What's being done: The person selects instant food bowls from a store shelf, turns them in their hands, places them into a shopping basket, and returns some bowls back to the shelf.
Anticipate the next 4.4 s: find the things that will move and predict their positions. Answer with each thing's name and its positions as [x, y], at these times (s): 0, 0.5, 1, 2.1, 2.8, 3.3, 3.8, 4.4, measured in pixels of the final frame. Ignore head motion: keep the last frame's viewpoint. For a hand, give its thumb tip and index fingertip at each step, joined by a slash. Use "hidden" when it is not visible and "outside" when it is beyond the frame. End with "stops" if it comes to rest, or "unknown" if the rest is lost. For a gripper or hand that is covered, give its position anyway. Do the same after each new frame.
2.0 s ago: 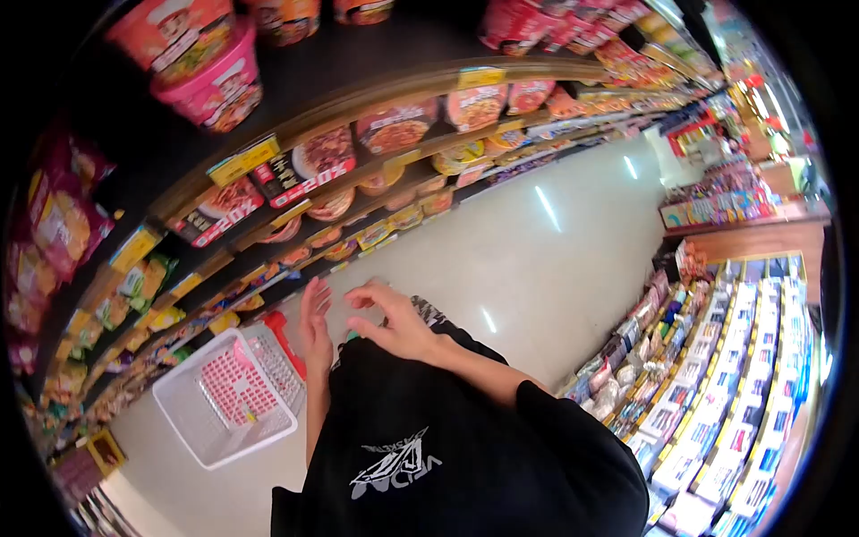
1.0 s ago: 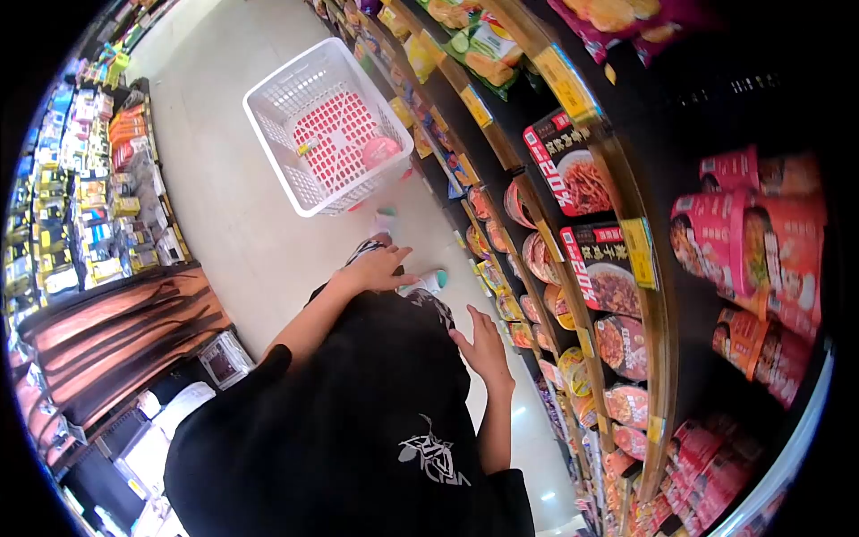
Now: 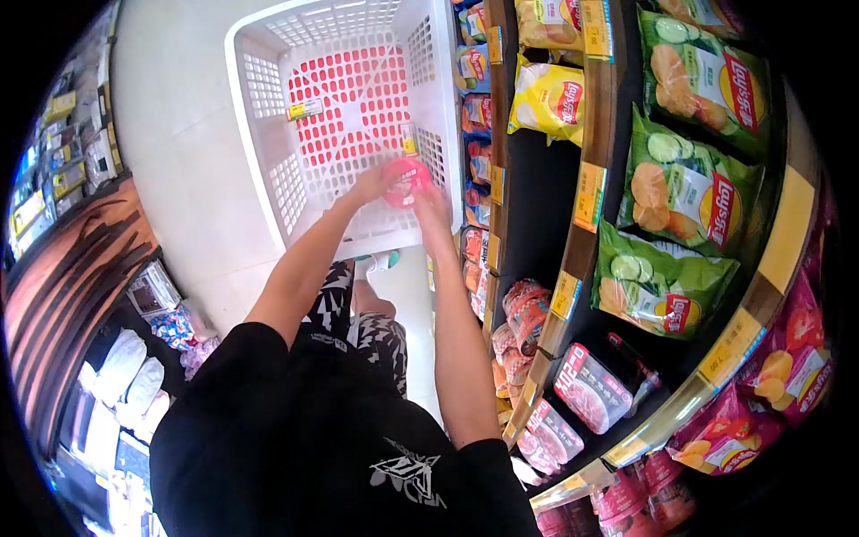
pink instant noodle bowl: [407, 181] [370, 202] [426, 392] [588, 524] [582, 535] stops
left hand: [401, 173]/[390, 157] [347, 190]/[350, 167] [411, 355]/[394, 345] [550, 503]/[586, 516] [580, 520]/[593, 524] [592, 503]/[605, 497] [597, 499]/[609, 488] [596, 496]/[609, 488]
right hand: [415, 187]/[423, 178] [375, 237]/[412, 208] [407, 406]/[460, 404] [577, 508]/[580, 521] [572, 509]/[577, 519] [571, 506]/[567, 507] stops

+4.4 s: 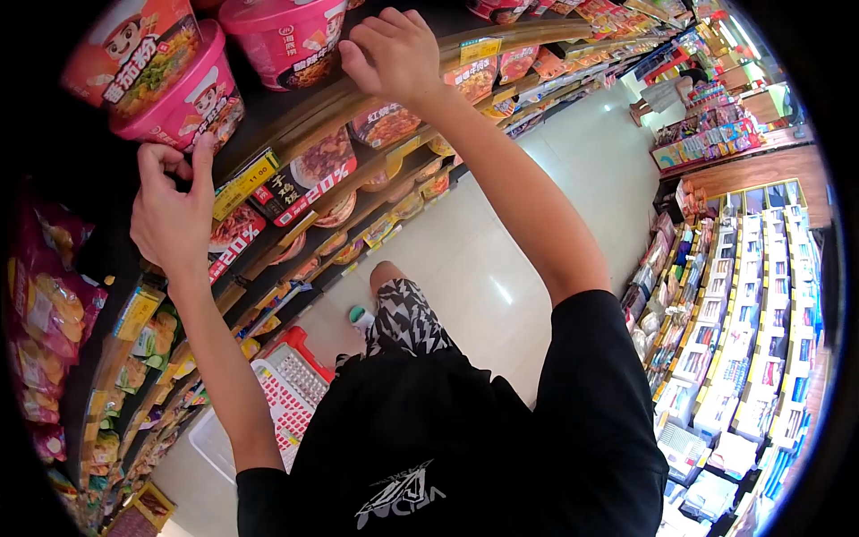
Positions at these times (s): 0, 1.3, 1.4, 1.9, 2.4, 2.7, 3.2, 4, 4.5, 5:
red tomato noodle bowl: [134, 56] [134, 56] [134, 56] [119, 50] [104, 73] [117, 50] [78, 129] [322, 339] [305, 342] [339, 345]
right hand: [344, 43]/[363, 48] [348, 45]/[362, 52] [346, 44]/[362, 53] [178, 62]/[181, 5] [124, 161]/outside [101, 116]/outside [101, 269]/[136, 41] [360, 370]/[369, 352] [354, 348]/[325, 313] [347, 342]/[321, 315]

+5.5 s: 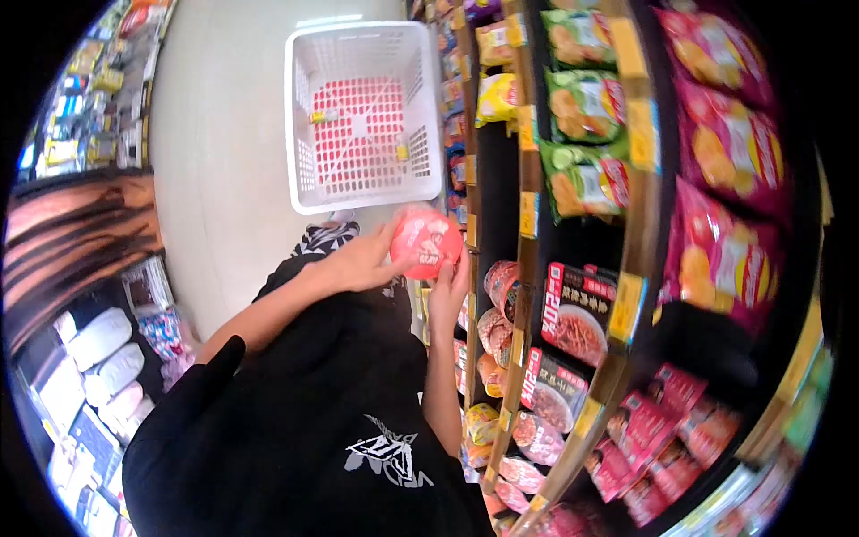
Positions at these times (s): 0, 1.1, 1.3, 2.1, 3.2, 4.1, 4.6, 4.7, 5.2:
red tomato noodle bowl: [425, 242] [327, 175] stops
pink instant noodle bowl: [642, 428] [642, 428] [642, 428] [642, 428] [610, 464] [595, 461] [591, 464] [591, 465] [577, 475]
left hand: [412, 261]/[401, 209] [349, 186]/[333, 177] [363, 181]/[352, 167] [607, 459]/[652, 448] [580, 526]/[660, 459] [572, 510]/[642, 470] [566, 515]/[637, 478] [565, 514]/[636, 477] [525, 530]/[618, 515]
right hand: [448, 258]/[457, 241] [361, 170]/[366, 155] [398, 160]/[407, 147] [573, 468]/[590, 475] [575, 499]/[600, 512] [573, 520]/[611, 480] [572, 512]/[608, 483] [570, 515]/[607, 484] [568, 512]/[597, 474]

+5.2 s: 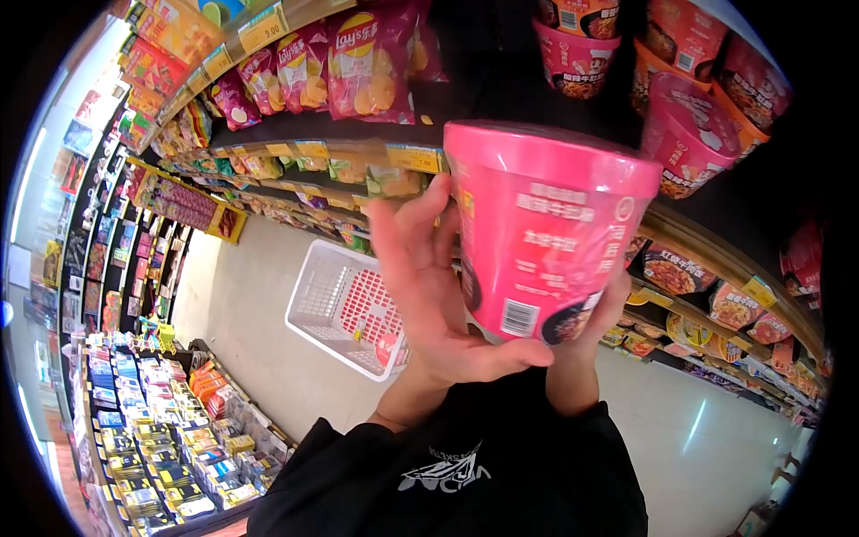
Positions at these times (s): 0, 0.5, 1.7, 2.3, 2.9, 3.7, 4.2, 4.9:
pink instant noodle bowl: [548, 231] [522, 222] [493, 265] [432, 375] [373, 331] [393, 307] [380, 312] [381, 312]
left hand: [561, 360]/[384, 195] [553, 308]/[444, 195] [491, 349]/[467, 321] [429, 420]/[406, 409] [368, 335]/[353, 341] [384, 307]/[387, 319] [374, 316]/[370, 323] [417, 356]/[419, 344]
right hand: [626, 257]/[579, 190] [600, 223]/[541, 187] [545, 305]/[517, 233] [453, 372]/[455, 357] [365, 317]/[372, 308] [379, 301]/[382, 292] [381, 311]/[384, 298] [369, 335]/[374, 320]

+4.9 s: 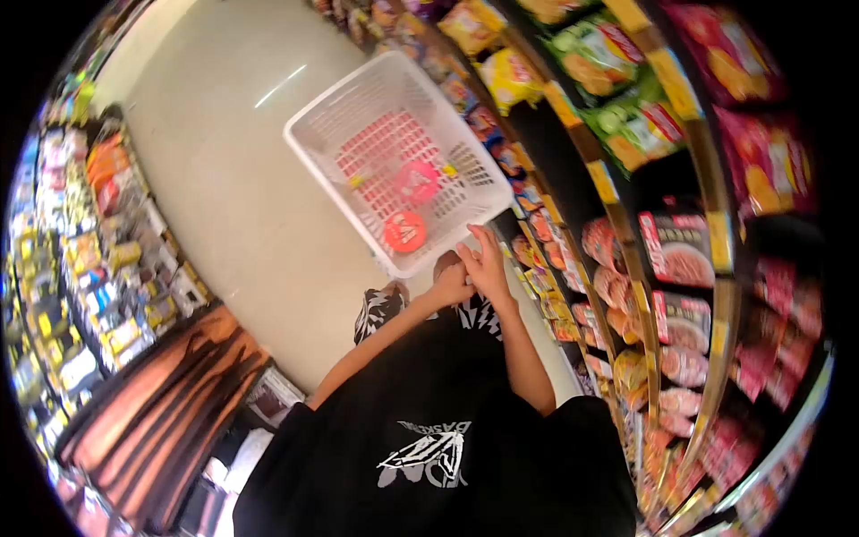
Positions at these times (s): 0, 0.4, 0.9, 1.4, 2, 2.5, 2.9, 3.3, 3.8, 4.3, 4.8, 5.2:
pink instant noodle bowl: [754, 371] [754, 371] [754, 371] [756, 373] [724, 387] [531, 264] [469, 203] [450, 186] [446, 193] [445, 189] [454, 193] [456, 191]
left hand: [478, 285]/[481, 270] [530, 277]/[525, 255] [683, 358]/[696, 339] [726, 395]/[751, 367] [699, 423]/[733, 356] [521, 292]/[513, 248] [471, 226]/[453, 210] [456, 207]/[455, 208] [464, 209]/[437, 189] [463, 211]/[434, 178] [450, 198]/[439, 180] [409, 169]/[386, 156]
right hand: [460, 246]/[469, 227] [595, 261]/[610, 245] [752, 406]/[750, 402] [753, 399]/[756, 394] [711, 418]/[737, 423] [542, 275]/[555, 246] [468, 199]/[466, 178] [449, 185]/[447, 164] [465, 202]/[447, 184] [463, 189]/[453, 174] [451, 181]/[442, 172] [454, 204]/[438, 178]

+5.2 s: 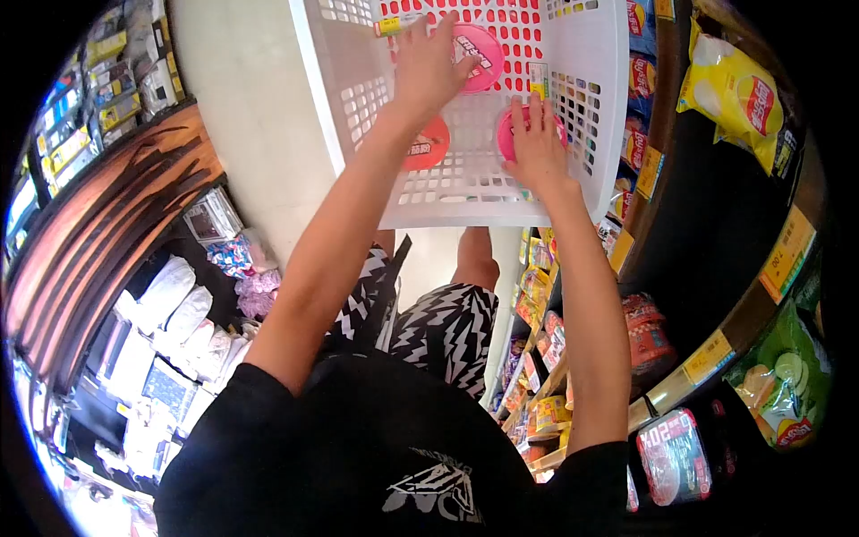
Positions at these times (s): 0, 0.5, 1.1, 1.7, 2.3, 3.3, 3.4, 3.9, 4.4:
pink instant noodle bowl: [529, 134] [525, 134] [540, 153] stops
pink instant noodle bowl: [470, 58] [480, 78] stops
left hand: [479, 60]/[453, 17] [487, 105]/[449, 53] [517, 361]/[529, 306] outside outside outside outside outside outside/[577, 534]
right hand: [513, 149]/[517, 99] [506, 145]/[533, 94] [499, 392]/[539, 358] outside outside outside outside outside outside

